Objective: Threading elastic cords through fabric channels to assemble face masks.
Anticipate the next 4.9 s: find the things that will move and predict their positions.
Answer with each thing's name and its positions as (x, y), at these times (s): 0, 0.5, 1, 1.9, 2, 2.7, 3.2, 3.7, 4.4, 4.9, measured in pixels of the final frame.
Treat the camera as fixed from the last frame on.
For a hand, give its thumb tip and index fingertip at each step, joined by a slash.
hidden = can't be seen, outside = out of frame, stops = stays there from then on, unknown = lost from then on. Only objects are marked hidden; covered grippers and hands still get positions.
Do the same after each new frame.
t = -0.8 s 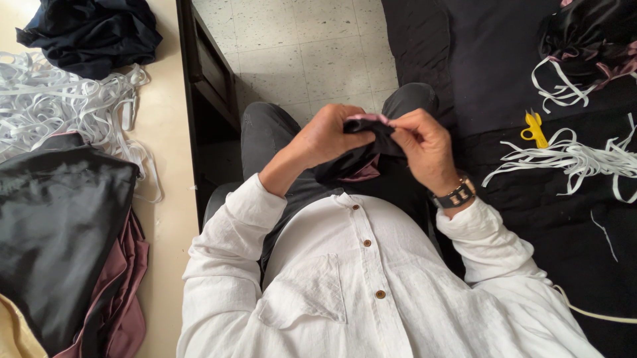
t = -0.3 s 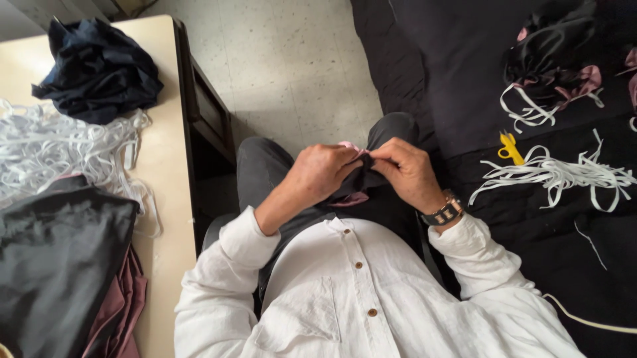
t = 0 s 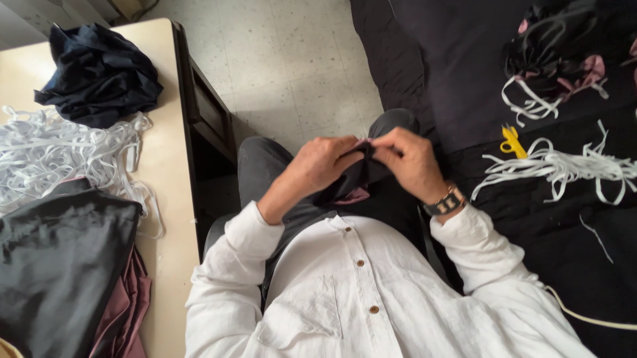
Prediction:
black and pink satin fabric piece: (352, 175) (357, 158) (362, 160) (360, 150) (361, 151) (349, 157) (352, 154) (349, 148) (350, 147) (348, 152)
left hand: (360, 155)/(358, 148) (361, 137)/(362, 135) (367, 144)/(367, 147) (343, 137)/(355, 130) (354, 136)/(359, 132) (353, 126)/(360, 125) (358, 130)/(360, 131) (352, 126)/(356, 130) (352, 129)/(357, 130) (350, 121)/(356, 122)
right hand: (372, 151)/(375, 145) (367, 148)/(386, 104) (383, 127)/(382, 115) (380, 96)/(385, 81) (372, 100)/(377, 85) (353, 133)/(376, 84) (364, 113)/(376, 108) (362, 113)/(376, 84) (363, 108)/(373, 87) (353, 121)/(363, 107)

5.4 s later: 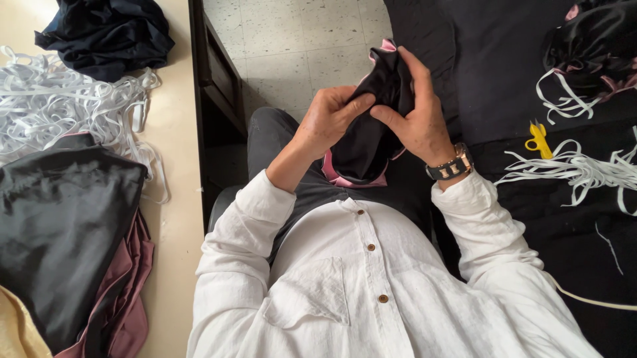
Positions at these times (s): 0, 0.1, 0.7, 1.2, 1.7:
right hand: (374, 104)/(402, 53) (370, 108)/(396, 58) (381, 94)/(403, 57) (383, 93)/(410, 51) (378, 98)/(398, 68)

